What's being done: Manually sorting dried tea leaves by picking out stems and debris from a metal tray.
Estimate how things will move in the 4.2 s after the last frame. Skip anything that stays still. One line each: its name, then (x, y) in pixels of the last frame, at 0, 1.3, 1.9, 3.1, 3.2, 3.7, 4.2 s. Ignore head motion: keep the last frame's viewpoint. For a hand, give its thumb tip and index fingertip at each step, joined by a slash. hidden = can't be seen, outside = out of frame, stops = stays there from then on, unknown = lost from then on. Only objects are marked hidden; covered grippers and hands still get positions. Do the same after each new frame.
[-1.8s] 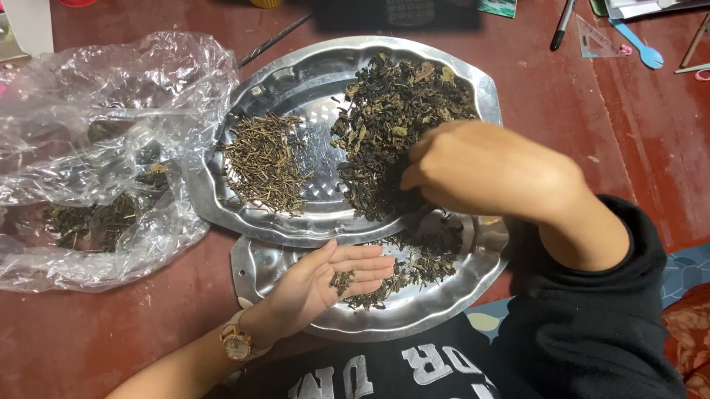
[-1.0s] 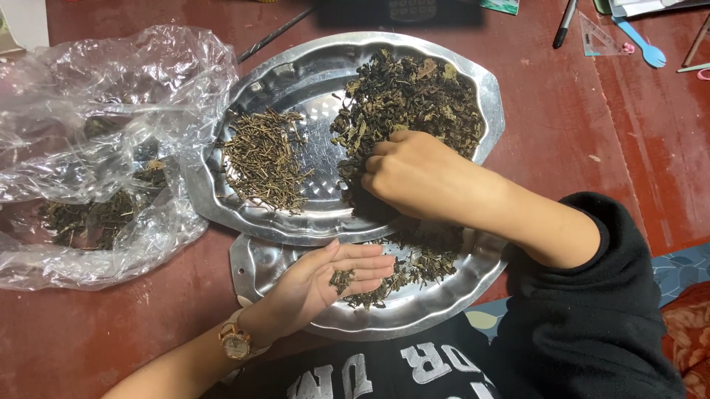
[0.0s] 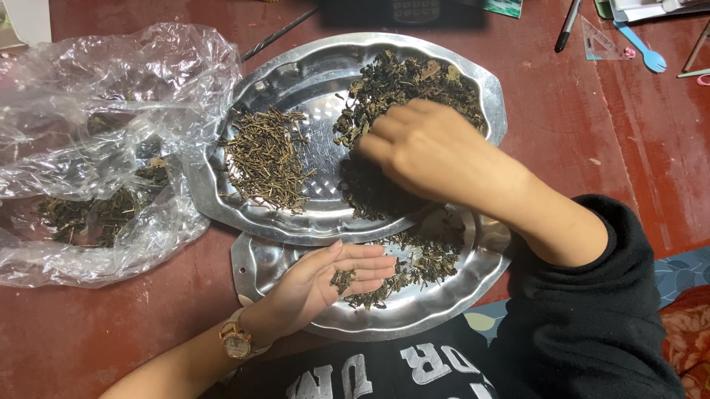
left hand: (340, 242)/(384, 253) (330, 236)/(366, 248) (333, 235)/(367, 234) (330, 240)/(365, 246) (329, 240)/(365, 246) (333, 237)/(383, 251) (329, 236)/(371, 244)
right hand: (377, 151)/(378, 150) (346, 275)/(358, 270) (346, 260)/(351, 254) (340, 264)/(353, 259) (335, 286)/(351, 256) (328, 216)/(301, 192) (341, 292)/(350, 270)

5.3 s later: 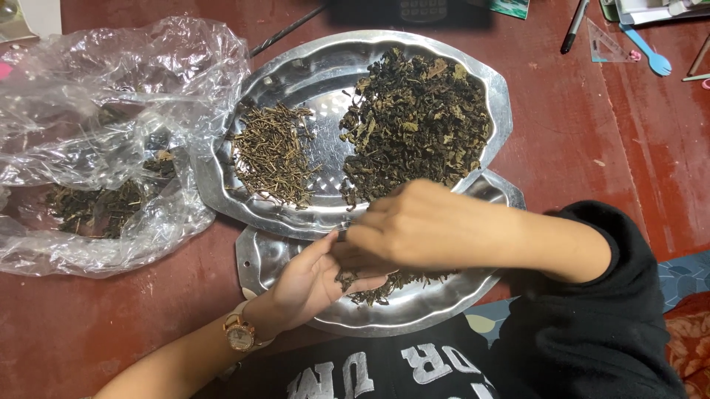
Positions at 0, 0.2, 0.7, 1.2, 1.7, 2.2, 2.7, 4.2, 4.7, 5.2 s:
left hand: (336, 231)/(379, 244) (336, 227)/(387, 248) (334, 233)/(378, 248) (334, 232)/(378, 245) (334, 232)/(380, 251) (334, 232)/(372, 257) (334, 233)/(374, 256) (335, 231)/(376, 240) (334, 232)/(366, 248) (336, 227)/(380, 243)
right hand: (353, 270)/(374, 243) (396, 177)/(409, 186) (354, 270)/(355, 267) (357, 263)/(366, 263) (353, 276)/(351, 271) (350, 269)/(364, 264) (353, 265)/(362, 265) (356, 265)/(365, 266) (351, 268)/(358, 270) (346, 276)/(368, 261)

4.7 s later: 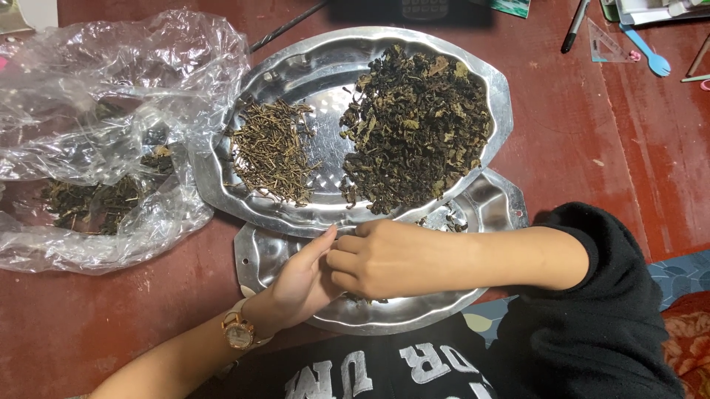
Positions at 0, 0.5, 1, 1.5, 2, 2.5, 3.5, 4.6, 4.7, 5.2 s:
left hand: (334, 230)/(365, 246) (336, 225)/(380, 241) (334, 223)/(388, 245) (334, 229)/(375, 241) (334, 228)/(369, 243) (334, 224)/(382, 243) (334, 228)/(367, 246) (334, 228)/(372, 243) (334, 230)/(370, 243) (335, 231)/(360, 245)
right hand: (350, 266)/(358, 268) (346, 274)/(367, 258) (395, 162)/(397, 162) (361, 265)/(366, 263) (354, 258)/(366, 265) (386, 199)/(386, 209) (352, 265)/(367, 266) (359, 268)/(369, 268) (354, 270)/(368, 270) (343, 273)/(361, 271)

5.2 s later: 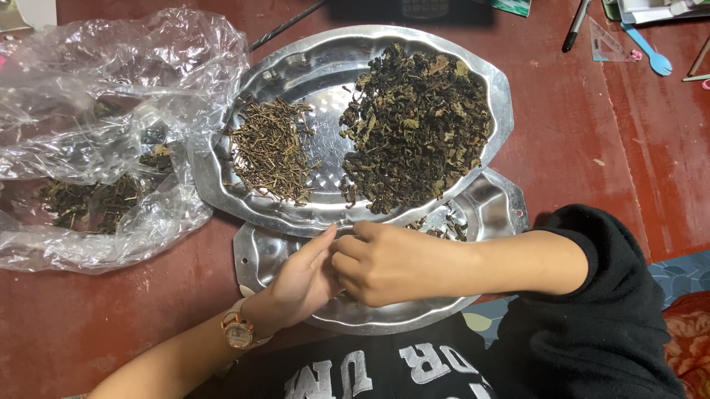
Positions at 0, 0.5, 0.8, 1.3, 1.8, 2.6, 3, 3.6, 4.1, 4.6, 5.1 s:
left hand: (334, 230)/(359, 244) (333, 228)/(367, 234) (335, 228)/(376, 233) (331, 231)/(375, 239) (330, 229)/(375, 239) (326, 224)/(364, 241) (307, 226)/(369, 239) (287, 233)/(370, 215) (294, 231)/(370, 216) stops
right hand: (342, 271)/(360, 270) (329, 264)/(356, 269) (333, 234)/(337, 236) (343, 239)/(331, 243) (354, 272)/(351, 269) (342, 273)/(350, 261) (344, 265)/(356, 259) (347, 256)/(363, 261) (346, 255)/(356, 260) (371, 254)/(365, 261) (367, 267)/(368, 262)

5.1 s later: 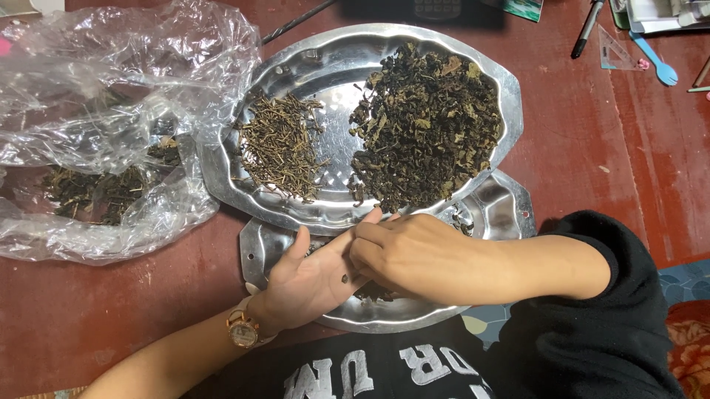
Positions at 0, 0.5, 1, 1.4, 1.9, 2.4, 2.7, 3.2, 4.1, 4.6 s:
left hand: (306, 225)/(380, 215) (308, 219)/(383, 220) (300, 216)/(379, 212) (299, 222)/(382, 217) (334, 227)/(387, 225) (380, 276)/(402, 260) (381, 261)/(406, 246) (435, 172)/(484, 133) (336, 214)/(343, 189) (349, 210)/(356, 167)
right hand: (373, 266)/(374, 261) (386, 267)/(370, 267) (353, 268)/(366, 270) (363, 266)/(364, 265) (368, 228)/(361, 221) (394, 156)/(382, 151) (488, 81)/(480, 82) (566, 25)/(554, 30) (515, 63)/(513, 64) (503, 70)/(506, 70)

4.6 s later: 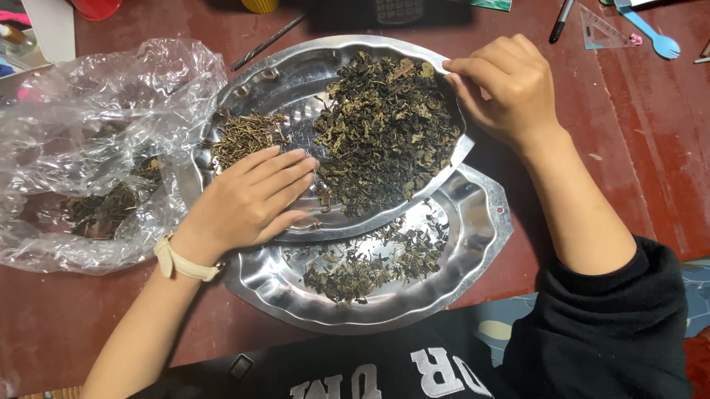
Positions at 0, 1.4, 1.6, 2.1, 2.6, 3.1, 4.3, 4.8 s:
loose heap of small tea leaf fragments: (372, 266) (372, 266) (372, 266) (372, 266) (352, 274) (346, 269) (329, 265) (342, 281)
right hand: (447, 68)/(450, 68) (345, 251)/(330, 193) (362, 244)/(343, 191) (402, 285)/(408, 257) (394, 264)/(413, 211) (361, 287)/(360, 238) (344, 286)/(330, 275) (375, 291)/(355, 281)

